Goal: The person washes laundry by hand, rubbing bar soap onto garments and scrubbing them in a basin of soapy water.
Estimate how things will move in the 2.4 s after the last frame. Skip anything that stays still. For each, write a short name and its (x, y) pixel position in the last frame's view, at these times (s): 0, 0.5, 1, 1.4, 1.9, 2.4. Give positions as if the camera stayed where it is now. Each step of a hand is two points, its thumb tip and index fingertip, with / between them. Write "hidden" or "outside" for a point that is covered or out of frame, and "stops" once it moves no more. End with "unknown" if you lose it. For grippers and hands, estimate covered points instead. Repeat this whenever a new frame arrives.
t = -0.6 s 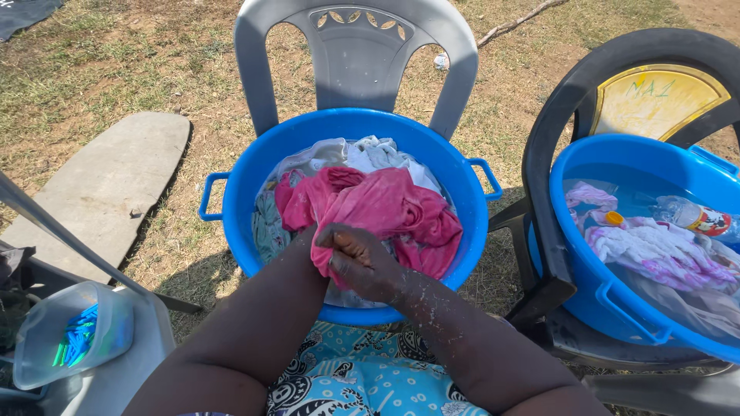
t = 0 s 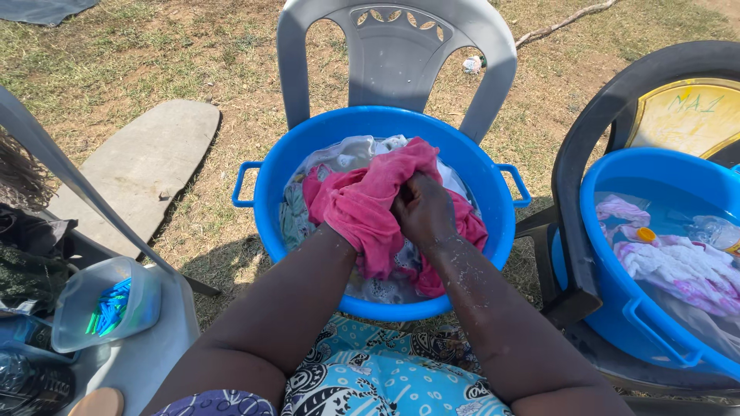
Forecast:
pink garment: (382, 206) (390, 200) (381, 201) (382, 202) (389, 200) (410, 192)
left hand: (428, 166)/(442, 160) (408, 175)/(420, 165) (404, 172)/(414, 158) (399, 172)/(406, 152) (403, 179)/(408, 161) (339, 116)/(346, 106)
right hand: (391, 191)/(398, 181) (388, 248)/(365, 244) (386, 199)/(388, 204) (357, 254)/(349, 244) (353, 239)/(343, 210) (486, 179)/(497, 178)

